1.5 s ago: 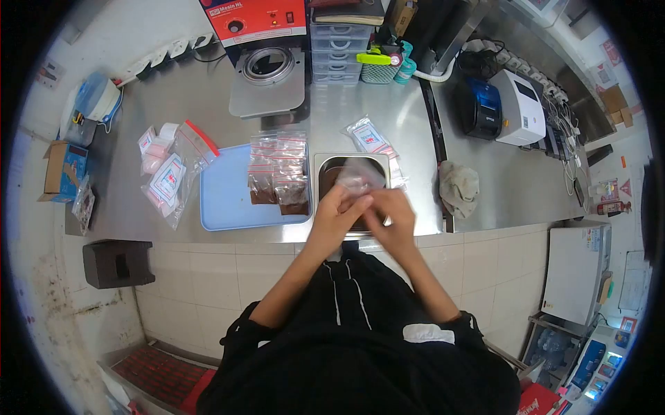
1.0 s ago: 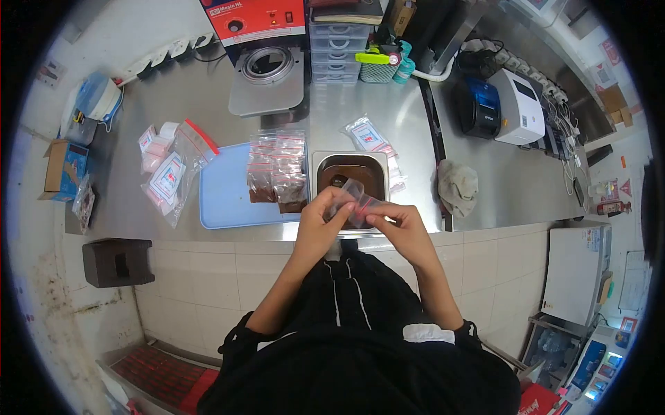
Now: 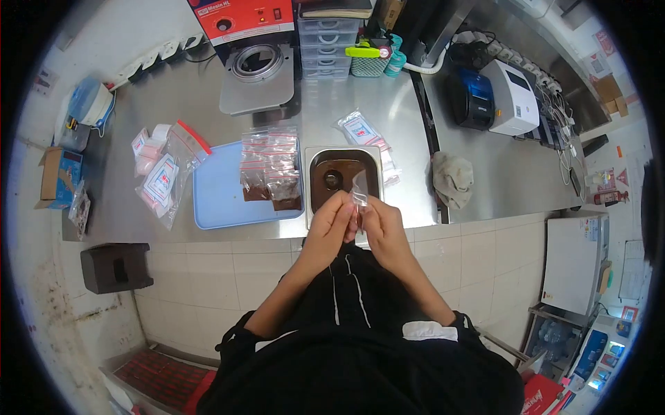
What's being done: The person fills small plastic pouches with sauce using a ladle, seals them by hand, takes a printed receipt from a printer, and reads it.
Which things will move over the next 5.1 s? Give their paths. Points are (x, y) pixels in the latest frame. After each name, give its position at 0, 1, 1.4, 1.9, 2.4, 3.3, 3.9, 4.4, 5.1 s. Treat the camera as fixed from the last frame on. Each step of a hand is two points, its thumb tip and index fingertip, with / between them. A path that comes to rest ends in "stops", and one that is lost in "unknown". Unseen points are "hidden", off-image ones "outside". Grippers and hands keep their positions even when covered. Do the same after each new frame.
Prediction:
small clear zip pouch: (359, 194) (285, 203) (268, 201) (267, 199) (321, 181) (346, 171) (343, 172) (348, 194) (249, 208)
black long-handled ladle: (339, 187) (356, 201) (357, 202) (360, 212) (385, 198) (387, 183) (382, 210) (372, 205) (345, 193)
left hand: (353, 202)/(351, 219) (294, 214)/(272, 180) (282, 213)/(249, 180) (283, 210)/(251, 181) (332, 195)/(314, 162) (356, 181)/(336, 147) (354, 182)/(333, 142) (322, 182)/(327, 176) (216, 201)/(223, 201)
right hand: (360, 208)/(361, 216) (370, 223)/(386, 213) (387, 211)/(378, 203) (382, 229)/(381, 221) (402, 222)/(402, 216) (416, 211)/(417, 203) (383, 206)/(389, 191) (362, 197)/(366, 202) (370, 214)/(377, 215)

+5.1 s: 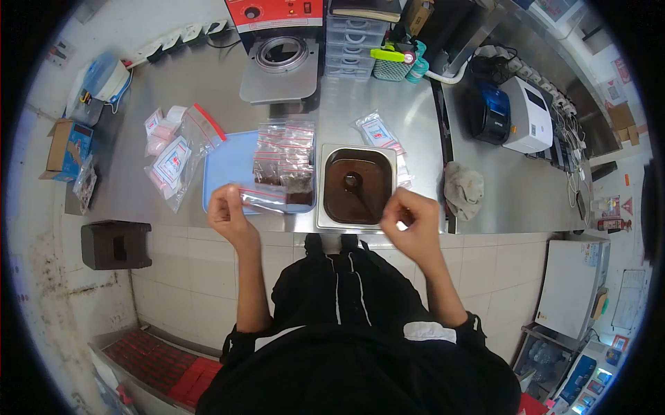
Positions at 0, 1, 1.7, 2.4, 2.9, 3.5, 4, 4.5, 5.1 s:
small clear zip pouch: (264, 198) (269, 166) stops
small clear zip pouch: hidden hidden (429, 153) (357, 207) (361, 203) (358, 201) (334, 221) (287, 200) (292, 195)
black long-handled ladle: (366, 203) (366, 203) (366, 203) (366, 203) (366, 203) (366, 203) (366, 203) (377, 202) (384, 211)
left hand: (230, 188)/(237, 188) (279, 185)/(257, 162) (318, 184)/(310, 162) (369, 213)/(361, 197) (360, 211)/(355, 219) (337, 218)/(334, 212) (348, 244)/(335, 206) (279, 218)/(257, 184) (309, 215)/(285, 178)
right hand: (385, 215)/(392, 217) (417, 186)/(417, 179) (427, 160)/(427, 157) (373, 216)/(372, 216) (360, 221)/(362, 229) (381, 211)/(387, 211) (372, 226)/(389, 209) (400, 215)/(392, 207) (397, 225)/(394, 218)

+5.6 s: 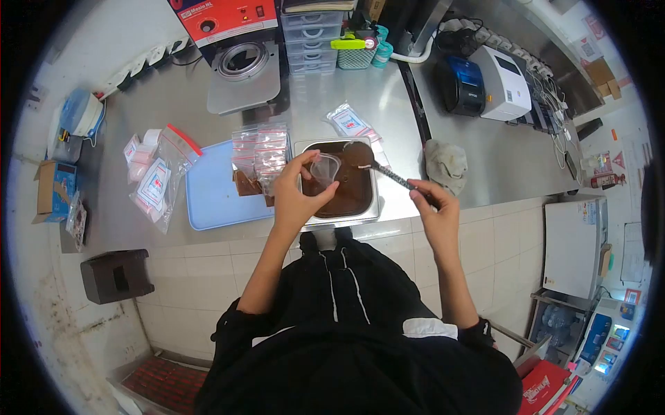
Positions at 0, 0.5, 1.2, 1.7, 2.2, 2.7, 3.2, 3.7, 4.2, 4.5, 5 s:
small clear zip pouch: (325, 170) (340, 158) (334, 159) (350, 168) (348, 177) (356, 184) (361, 181) (328, 172) (313, 187) (308, 186) (299, 184)
black long-handled ladle: (389, 173) (392, 152) (383, 180) (373, 193) (362, 207) stops
grey cloth: (446, 166) (446, 166) (446, 166) (446, 166) (446, 166) (446, 166) (446, 166) (443, 166) (421, 145) (311, 185) (381, 188)
left hand: (332, 185)/(316, 153) (350, 172)/(333, 137) (346, 172)/(326, 135) (342, 168)/(326, 140) (324, 162)/(329, 158) (340, 171)/(341, 165) (344, 168)/(343, 164) (301, 152)/(301, 153) (279, 154)/(287, 153) (314, 165)/(317, 165) (264, 146)/(276, 147)
right hand: (412, 193)/(411, 183) (427, 178)/(426, 166) (396, 193)/(397, 182) (363, 171)/(369, 164) (370, 185)/(376, 191) (363, 194)/(371, 193) (361, 186)/(371, 187) (453, 160)/(462, 157) (437, 161)/(455, 126) (304, 223)/(318, 167) (421, 181)/(393, 161)

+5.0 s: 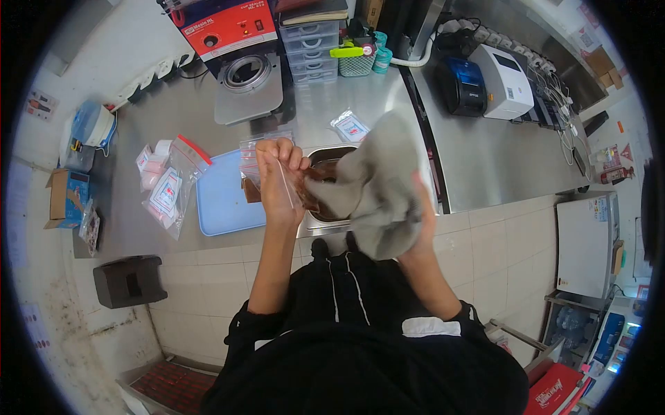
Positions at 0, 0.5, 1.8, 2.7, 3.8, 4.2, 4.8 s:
small clear zip pouch: (296, 187) hidden (256, 184) (253, 190) stops
small clear zip pouch: hidden hidden hidden (388, 161) (358, 213) (340, 202) (332, 183)
grey cloth: (376, 189) (331, 192) (450, 169) stops
left hand: (263, 153)/(274, 153) (339, 192)/(328, 165) (261, 172)/(253, 156) (298, 192)/(305, 182) (352, 195)/(354, 192) (333, 189)/(335, 187) (345, 203)/(342, 206)
right hand: (412, 179)/(386, 162) (340, 196)/(350, 165) (410, 177)/(415, 156) (395, 148)/(400, 140) (367, 206)/(366, 188) (351, 208)/(345, 207) (342, 209)/(344, 208)

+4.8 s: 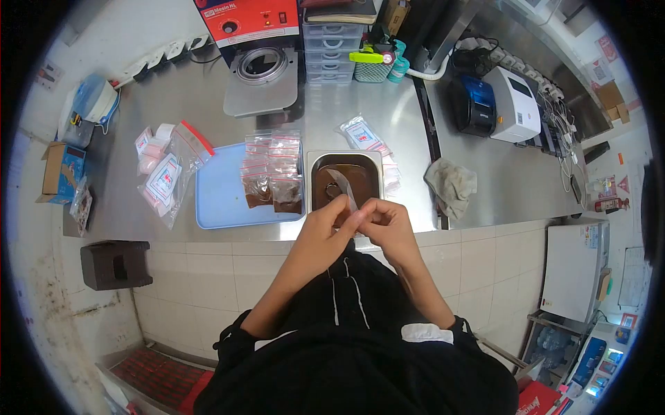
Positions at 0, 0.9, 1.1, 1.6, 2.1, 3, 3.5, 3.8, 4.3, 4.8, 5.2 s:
small clear zip pouch: (345, 193) (347, 201) (331, 211) (329, 215) (332, 203) (507, 269) (550, 239) (551, 178) (531, 190) (538, 186) (544, 184)
left hand: (357, 214)/(353, 217) (349, 217)/(347, 223) (349, 220)/(345, 226) (345, 218)/(341, 227) (349, 222)/(343, 231) (493, 264)/(495, 266) (546, 251)/(554, 232) (555, 182)/(547, 168) (534, 188)/(524, 183) (542, 183)/(530, 181) (548, 182)/(538, 177)
right hand: (352, 220)/(355, 219) (356, 239)/(364, 206) (347, 243)/(352, 209) (349, 232)/(343, 209) (351, 228)/(357, 224) (517, 279)/(523, 280) (551, 240)/(555, 238) (555, 182)/(554, 182) (520, 121)/(517, 113) (530, 136)/(528, 128) (536, 138)/(535, 128)

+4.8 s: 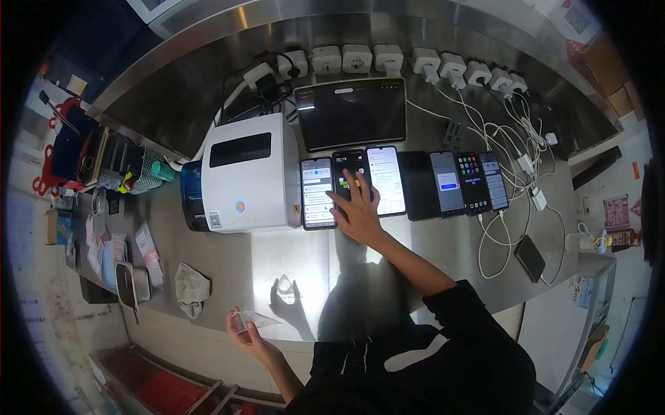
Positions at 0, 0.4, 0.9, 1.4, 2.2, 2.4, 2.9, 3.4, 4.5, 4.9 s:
small clear zip pouch: (250, 322) (258, 324) (284, 324) (222, 370) (151, 386) (129, 363) (103, 305) (97, 292) (103, 285) (99, 283)
black long-handled ladle: (134, 303) (134, 303) (134, 303) (134, 300) (135, 296) (133, 288) (129, 296) (126, 298) (97, 294) (114, 291)
left hand: (249, 322)/(231, 313) (261, 324)/(236, 314) (286, 324)/(257, 313) (229, 368)/(206, 361) (154, 383)/(144, 383) (132, 360)/(123, 359) (107, 306)/(98, 297) (103, 298)/(94, 286) (106, 291)/(100, 274) (105, 291)/(95, 274)
right hand: (334, 211)/(330, 195) (354, 209)/(357, 188) (446, 200)/(455, 187) (371, 246)/(387, 229) (138, 311)/(139, 306) (136, 294)/(131, 286) (129, 301)/(129, 299) (126, 308)/(126, 305) (102, 307)/(96, 303) (116, 305)/(116, 299)

